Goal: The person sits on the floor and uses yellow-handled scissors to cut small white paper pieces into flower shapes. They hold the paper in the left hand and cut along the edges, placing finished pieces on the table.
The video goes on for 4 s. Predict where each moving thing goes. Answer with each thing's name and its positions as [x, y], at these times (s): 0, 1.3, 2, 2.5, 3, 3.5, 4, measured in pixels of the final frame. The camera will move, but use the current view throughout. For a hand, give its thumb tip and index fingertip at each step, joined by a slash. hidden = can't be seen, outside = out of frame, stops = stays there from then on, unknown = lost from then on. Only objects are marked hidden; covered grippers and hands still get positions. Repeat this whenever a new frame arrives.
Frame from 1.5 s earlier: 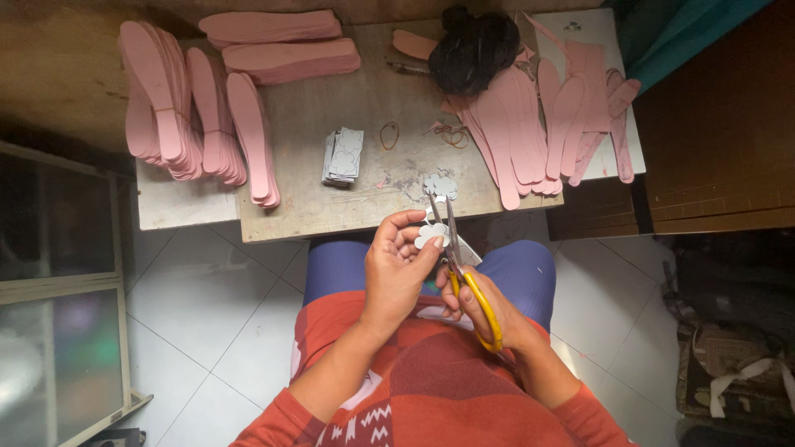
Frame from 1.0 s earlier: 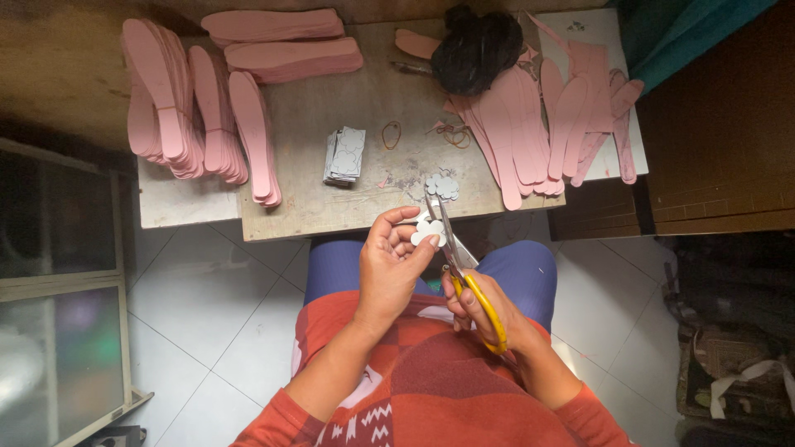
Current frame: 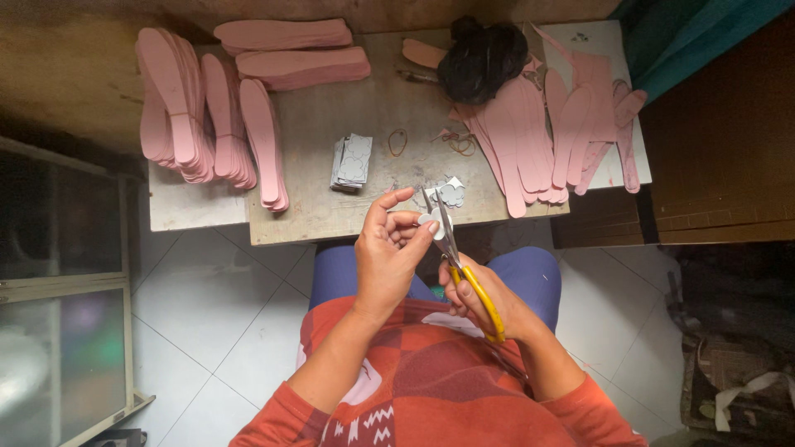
yellow-handled scissors: [457, 263] [441, 233] [444, 229] [444, 231] [439, 223] [431, 222] [427, 220]
paper flower cutout: [431, 223] [424, 205] [433, 207] [430, 210] [422, 206] [410, 204] [405, 204]
white paper strip with flower outlines: [441, 238] [411, 178] [462, 192] [459, 198] [454, 195] [443, 196] [434, 201]
left hand: [432, 227]/[410, 193] [418, 209]/[409, 196] [431, 215]/[418, 213] [427, 206]/[414, 197] [420, 202]/[407, 192] [407, 199]/[392, 186] [401, 194]/[387, 178]
right hand: [461, 284]/[445, 283] [455, 249]/[428, 258] [447, 250]/[435, 253] [445, 251]/[432, 255] [444, 240]/[426, 244] [433, 238]/[429, 247] [428, 234]/[421, 243]

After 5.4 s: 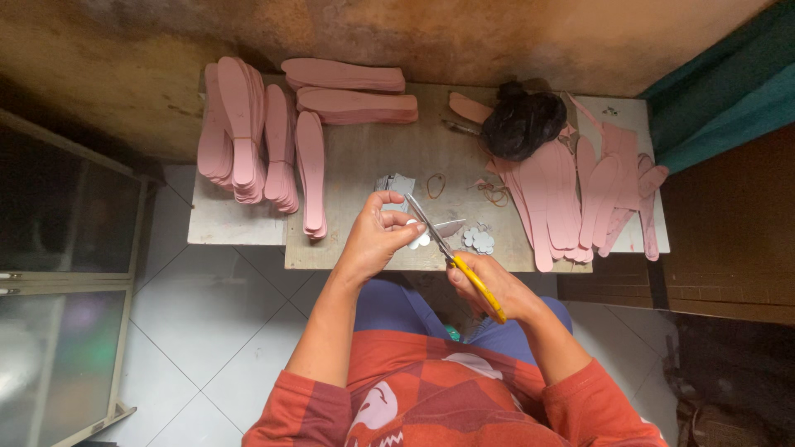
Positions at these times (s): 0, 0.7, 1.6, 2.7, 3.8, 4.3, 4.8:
yellow-handled scissors: [451, 256] [479, 249] [501, 285] [448, 326] [487, 321] [487, 323] [492, 328]
paper flower cutout: [417, 235] [417, 225] [470, 246] stops
white paper strip with flower outlines: [446, 228] [423, 245] [428, 245] [420, 249] [464, 283] [468, 294] [471, 301]
left hand: [420, 226]/[403, 200] [415, 220]/[400, 197] [432, 249]/[429, 214] [389, 247]/[402, 246] [447, 290]/[453, 278] [462, 288]/[452, 260] [468, 294]/[455, 273]
right hand: [448, 269]/[461, 284] [474, 256]/[469, 274] [491, 288]/[490, 311] [440, 347]/[434, 341] [497, 346]/[460, 325] [498, 357]/[463, 329] [505, 365]/[466, 312]

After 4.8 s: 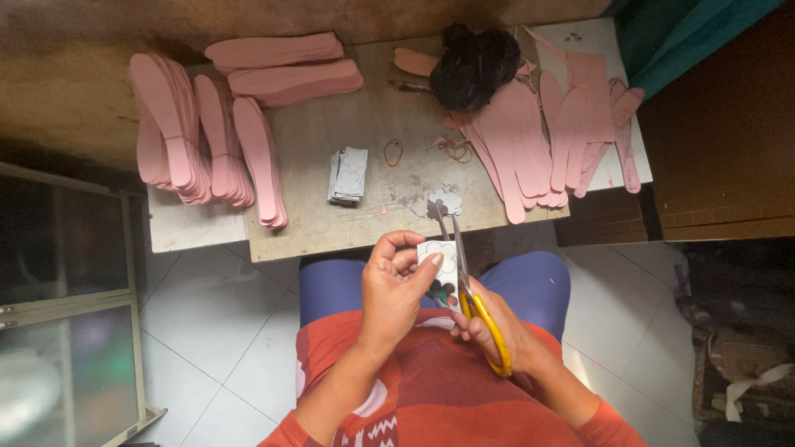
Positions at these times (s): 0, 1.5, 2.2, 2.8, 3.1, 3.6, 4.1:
white paper strip with flower outlines: [437, 266] [430, 260] [424, 259] [429, 259] [427, 259] [426, 255] [422, 251]
left hand: [436, 259]/[421, 240] [440, 258]/[429, 226] [435, 260]/[422, 222] [441, 259]/[423, 224] [439, 262]/[421, 222] [437, 261]/[416, 219] [423, 247]/[404, 206]
right hand: [474, 325]/[442, 276] [465, 321]/[443, 294] [471, 320]/[452, 308] [473, 324]/[441, 294] [475, 329]/[440, 292] [478, 331]/[453, 310] [473, 335]/[460, 318]

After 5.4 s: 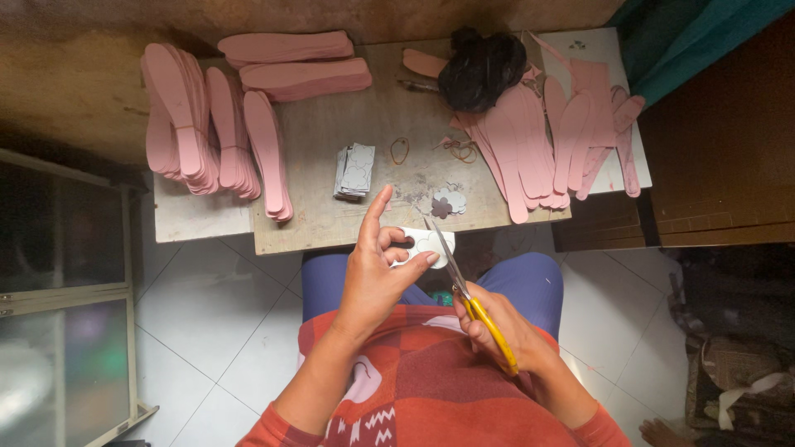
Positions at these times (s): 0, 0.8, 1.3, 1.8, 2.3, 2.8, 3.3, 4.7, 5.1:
white paper strip with flower outlines: [426, 246] [425, 244] [430, 250] [443, 256] [459, 266] [452, 269] [452, 277] [435, 269] [434, 270]
left hand: [432, 260]/[386, 189] [428, 253]/[389, 191] [435, 262]/[404, 201] [442, 263]/[428, 246] [457, 273]/[441, 267] [449, 263]/[434, 252] [455, 272]/[438, 258] [440, 264]/[432, 244] [443, 265]/[435, 245]
right hand: [475, 328]/[464, 317] [481, 329]/[445, 314] [479, 327]/[447, 315] [500, 322]/[450, 310] [491, 321]/[447, 286] [486, 322]/[451, 299] [499, 322]/[444, 280] [484, 324]/[443, 295] [480, 324]/[448, 303]

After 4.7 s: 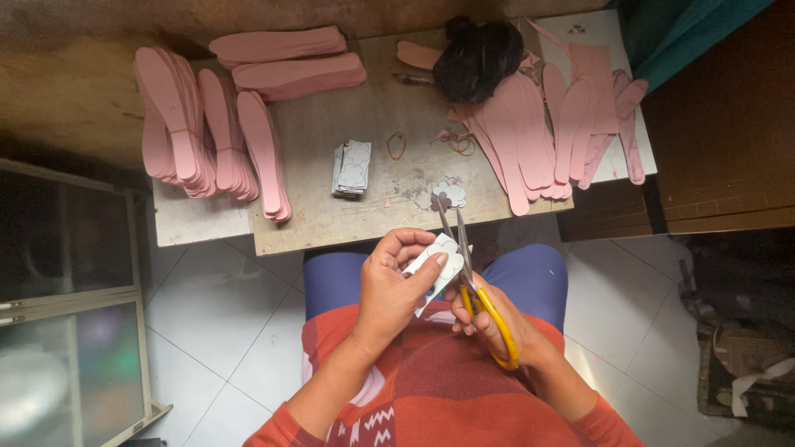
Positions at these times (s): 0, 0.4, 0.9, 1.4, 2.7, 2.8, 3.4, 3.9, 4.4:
white paper strip with flower outlines: [435, 264] [434, 266] [426, 259] [429, 264] [436, 221] [435, 221] [437, 227] [431, 225] [425, 224]
left hand: [440, 259]/[431, 240] [443, 260]/[434, 240] [432, 251]/[426, 237] [435, 259]/[430, 232] [441, 237]/[428, 221] [441, 231]/[429, 219] [441, 240]/[430, 224] [435, 237]/[415, 210] [423, 232]/[401, 206]
right hand: [485, 319]/[445, 290] [481, 319]/[450, 298] [483, 322]/[460, 311] [485, 322]/[448, 302] [487, 304]/[450, 290] [485, 309]/[450, 294] [492, 312]/[448, 290] [488, 313]/[453, 299] [477, 320]/[459, 310]

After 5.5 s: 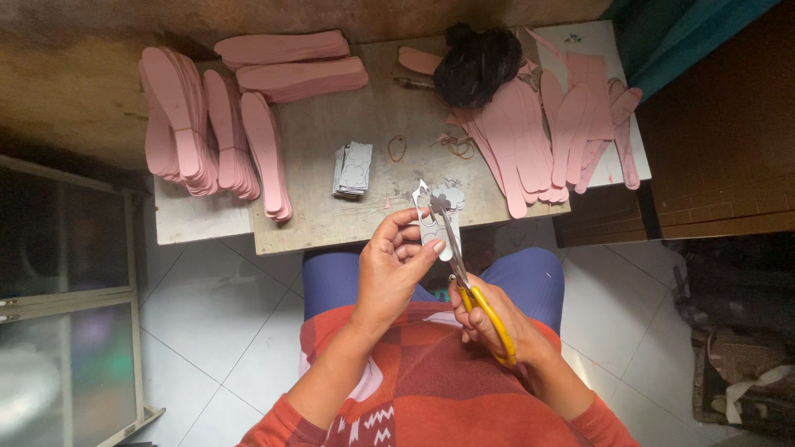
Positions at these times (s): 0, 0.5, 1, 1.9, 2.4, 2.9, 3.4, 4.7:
white paper strip with flower outlines: [436, 232] [437, 231] [453, 252] [447, 253] [443, 253] [430, 245] [430, 242] [441, 238]
left hand: [438, 245]/[425, 212] [435, 244]/[431, 225] [458, 259]/[444, 253] [454, 254]/[438, 241] [452, 256]/[434, 240] [441, 249]/[423, 227] [434, 245]/[421, 222] [447, 254]/[436, 226]
right hand: [476, 313]/[455, 304] [486, 315]/[446, 300] [493, 314]/[449, 288] [489, 316]/[445, 278] [491, 315]/[449, 288] [489, 315]/[455, 302] [486, 319]/[461, 309] [490, 312]/[456, 298]

